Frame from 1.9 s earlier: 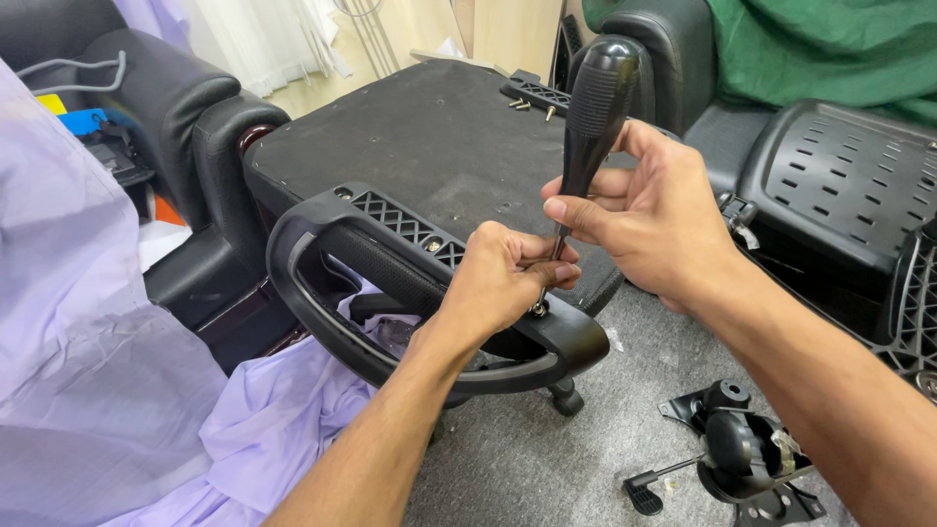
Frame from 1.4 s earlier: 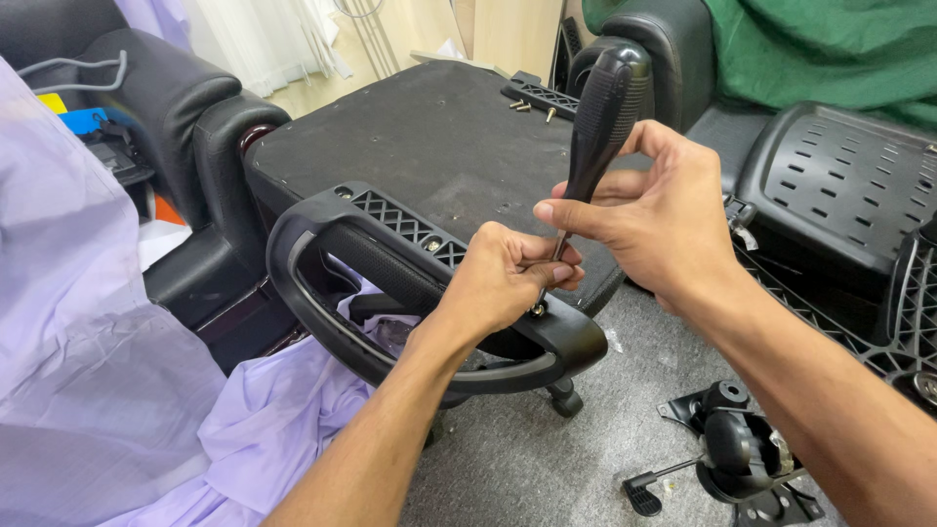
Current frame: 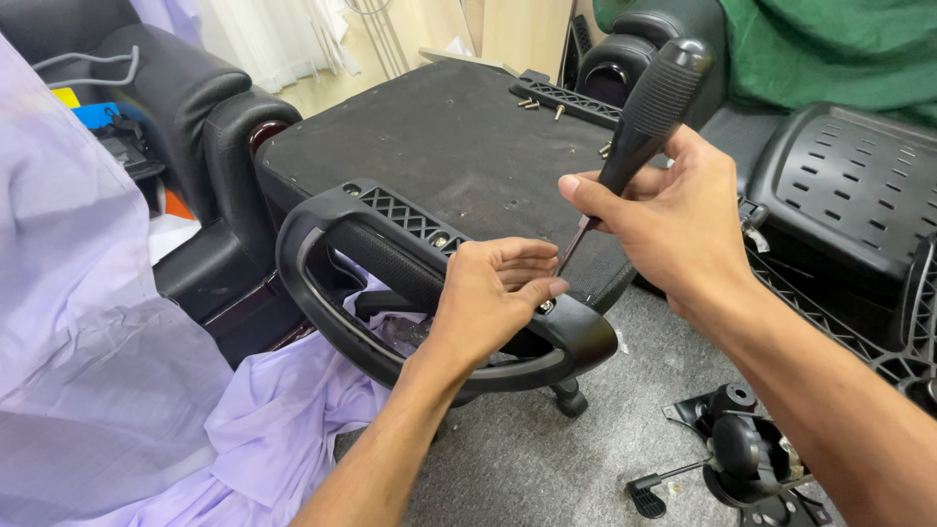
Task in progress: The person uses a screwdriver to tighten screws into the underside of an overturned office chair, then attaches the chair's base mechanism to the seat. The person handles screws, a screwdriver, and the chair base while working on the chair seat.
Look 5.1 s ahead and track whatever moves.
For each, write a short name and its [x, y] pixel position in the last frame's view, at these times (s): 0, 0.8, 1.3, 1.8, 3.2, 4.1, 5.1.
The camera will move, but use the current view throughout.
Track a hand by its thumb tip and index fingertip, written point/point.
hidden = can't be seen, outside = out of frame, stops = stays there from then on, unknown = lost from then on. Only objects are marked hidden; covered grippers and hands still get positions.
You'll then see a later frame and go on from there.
black-handled screwdriver: [632, 146] [618, 148] [598, 148] [594, 148] [593, 155] [584, 158] [597, 144]
left hand: [562, 283]/[557, 246] [572, 289]/[575, 259] [574, 278]/[578, 270] [574, 277]/[575, 263] [571, 288]/[571, 281] [574, 281]/[583, 279] [582, 273]/[584, 263]
right hand: [570, 183]/[606, 149] [550, 201]/[591, 165] [556, 202]/[571, 144] [565, 207]/[552, 160] [548, 216]/[564, 181] [547, 223]/[563, 190] [561, 201]/[571, 167]

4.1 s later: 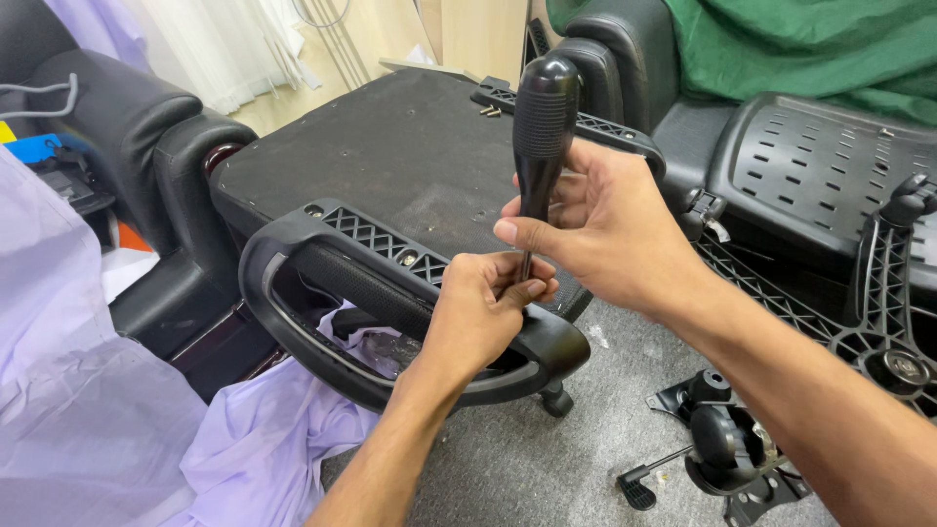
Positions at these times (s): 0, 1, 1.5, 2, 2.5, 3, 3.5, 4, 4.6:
black-handled screwdriver: [539, 161] [550, 147] [552, 145] [540, 148] [543, 152] [645, 116] [644, 258] [508, 274] [513, 272]
left hand: [543, 283]/[551, 280] [549, 275]/[551, 264] [549, 273]/[548, 263] [552, 278]/[541, 263] [545, 281]/[548, 280] [549, 286]/[531, 256] [432, 258]/[327, 276] [324, 231]/[378, 244] [346, 244]/[385, 253]
right hand: [507, 228]/[521, 195] [518, 206]/[527, 171] [519, 204]/[533, 173] [520, 212]/[502, 156] [510, 212]/[527, 177] [595, 149]/[603, 132] [585, 260]/[615, 270] [491, 388]/[529, 285] [550, 342]/[541, 289]

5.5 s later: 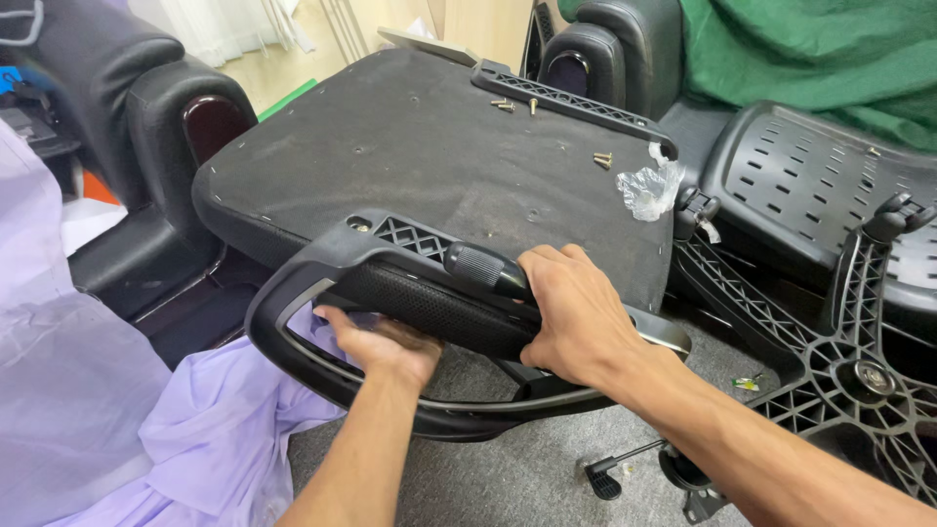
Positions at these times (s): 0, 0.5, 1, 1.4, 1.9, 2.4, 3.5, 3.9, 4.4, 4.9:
black-handled screwdriver: [501, 277] [499, 263] [505, 250] [515, 248] [570, 309] [657, 312] [718, 249] [678, 255] [581, 271] [472, 324]
black chair seat with armrests: [439, 179] [427, 164] [415, 154] [420, 154] [436, 198] [480, 233] [475, 227] [455, 209] [419, 204] [392, 214]
left hand: [315, 313]/[402, 282] [350, 254]/[390, 233] [356, 243]/[388, 226] [394, 240]/[421, 228] [444, 281]/[467, 274] [573, 426]/[554, 407] [479, 290]/[456, 283] [425, 267]/[410, 255] [366, 251]/[366, 240] [334, 254]/[198, 232]
right hand: [533, 353]/[524, 295] [531, 336]/[524, 278] [539, 328]/[531, 274] [551, 316]/[541, 261] [608, 383]/[573, 303] [683, 366]/[644, 302] [680, 299]/[730, 292] [645, 319]/[686, 291] [539, 321]/[579, 308] [445, 357]/[509, 357]

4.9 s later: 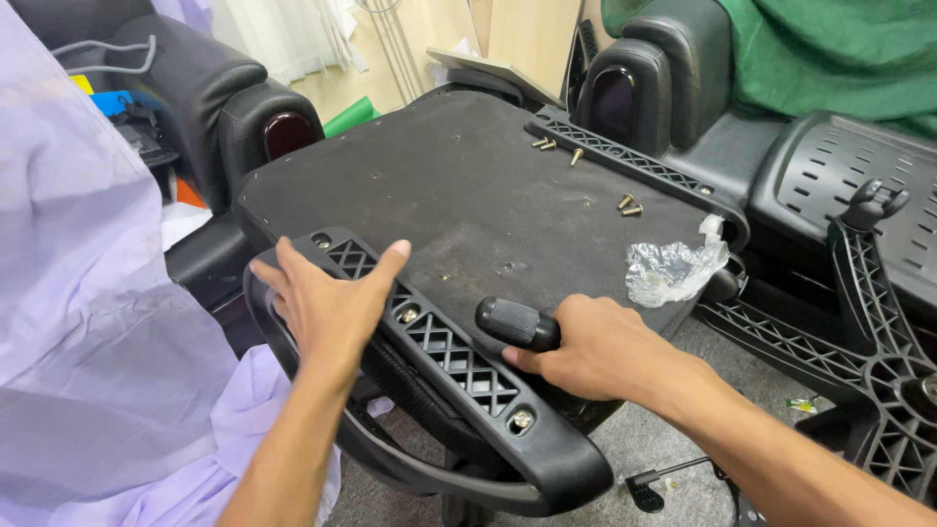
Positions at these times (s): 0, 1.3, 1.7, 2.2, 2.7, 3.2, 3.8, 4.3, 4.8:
black-handled screwdriver: [533, 328] [726, 331] [778, 361] [831, 440] [741, 224] [711, 215] [680, 252] [647, 280] [673, 253]
black chair seat with armrests: [476, 220] [480, 246] [467, 239] [483, 259] [474, 254] [447, 251] [457, 255] [435, 259] [438, 269]
black five-legged chair base: [919, 398] [899, 397] [865, 386] [756, 342] stops
left hand: [399, 260]/[278, 241] [344, 293]/[364, 314] [333, 291]/[354, 311] [309, 280]/[352, 287] [319, 288]/[339, 315] [372, 296]/[278, 302] [365, 295]/[271, 292] [324, 282]/[290, 269] [303, 287]/[286, 274]
right hand: [509, 359]/[569, 361] [717, 274]/[697, 292] [737, 319]/[728, 325] [784, 400]/[787, 412] [681, 226]/[689, 234] [674, 242]/[698, 252] [655, 268]/[680, 265] [626, 301]/[657, 310] [638, 293]/[678, 300]

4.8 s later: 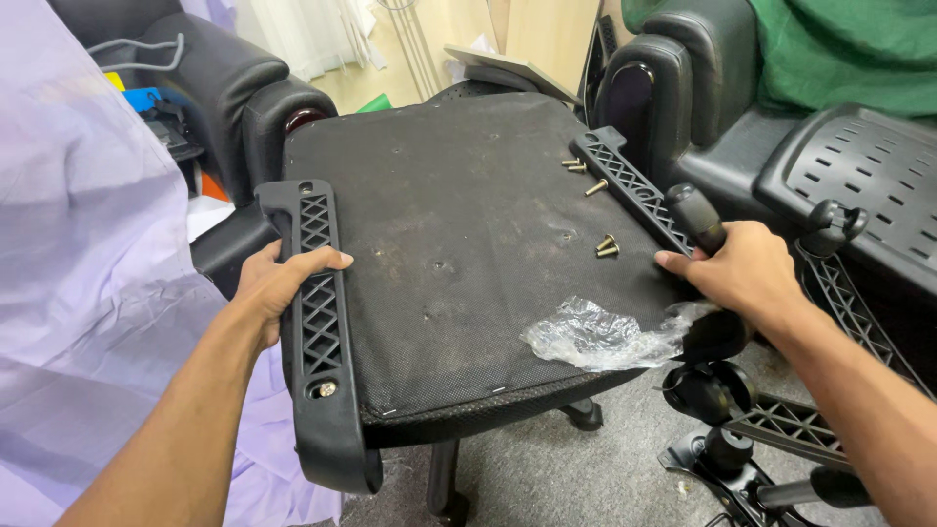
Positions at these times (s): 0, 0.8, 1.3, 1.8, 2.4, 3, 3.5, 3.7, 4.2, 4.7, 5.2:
black-handled screwdriver: [703, 227] [671, 275] [707, 268] [705, 197] [681, 216] [656, 266] [650, 280] [645, 298] [648, 284] [680, 165] [645, 210]
black chair seat with armrests: [468, 246] [462, 243] [464, 242] [460, 218] [444, 225] [436, 230] [446, 231] [446, 229] [443, 233] [438, 229] [435, 233]
left hand: [342, 263]/[325, 253] [322, 234]/[292, 200] [321, 226]/[282, 212] [300, 244]/[272, 247] [285, 232]/[258, 235] [378, 215]/[313, 190] [457, 238]/[395, 196] [442, 238]/[392, 192] [441, 235]/[424, 203] [599, 310]/[549, 242] [560, 361]/[525, 238]
right hand: [667, 267]/[708, 274] [631, 321]/[689, 340] [638, 282]/[632, 299] [642, 226]/[636, 231] [617, 235]/[608, 251] [614, 223]/[632, 267] [617, 226]/[623, 263] [607, 245]/[608, 279] [597, 266]/[606, 302] [631, 164]/[638, 187] [611, 231]/[648, 253]

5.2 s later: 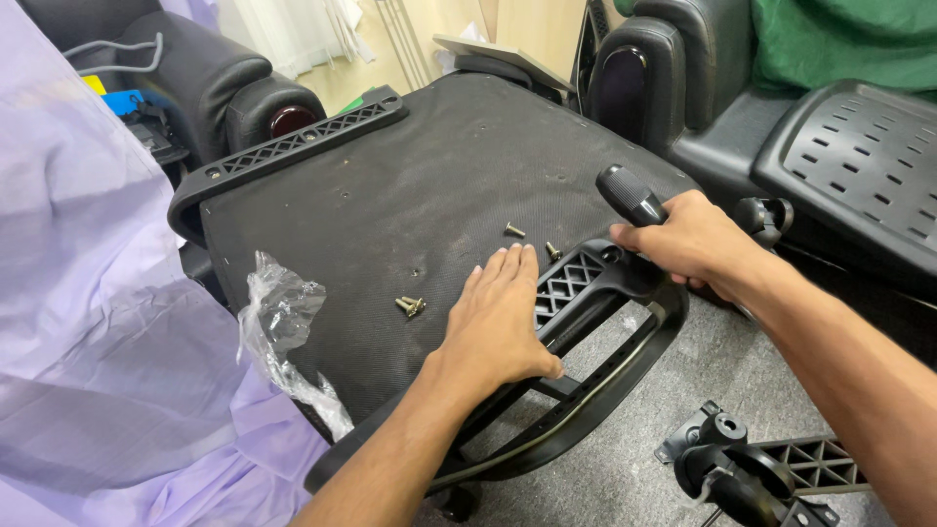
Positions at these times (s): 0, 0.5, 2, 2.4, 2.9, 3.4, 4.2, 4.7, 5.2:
black-handled screwdriver: [651, 215] [651, 237] [672, 127] [672, 123] [668, 119] [665, 117] [665, 114] [649, 114] [640, 119]
left hand: [557, 377]/[521, 245] [478, 296]/[508, 269] [595, 285]/[590, 263] [597, 283]/[585, 266] [604, 292]/[585, 272] [603, 288]/[580, 270] [604, 284]/[580, 270] [606, 281]/[581, 268] [606, 291]/[579, 268]
right hand: [615, 237]/[655, 261] [602, 242]/[615, 266] [642, 114]/[639, 112] [642, 110]/[638, 110] [637, 102]/[633, 102] [636, 100]/[635, 101] [635, 97]/[638, 92] [609, 134]/[615, 100] [593, 153]/[611, 106]

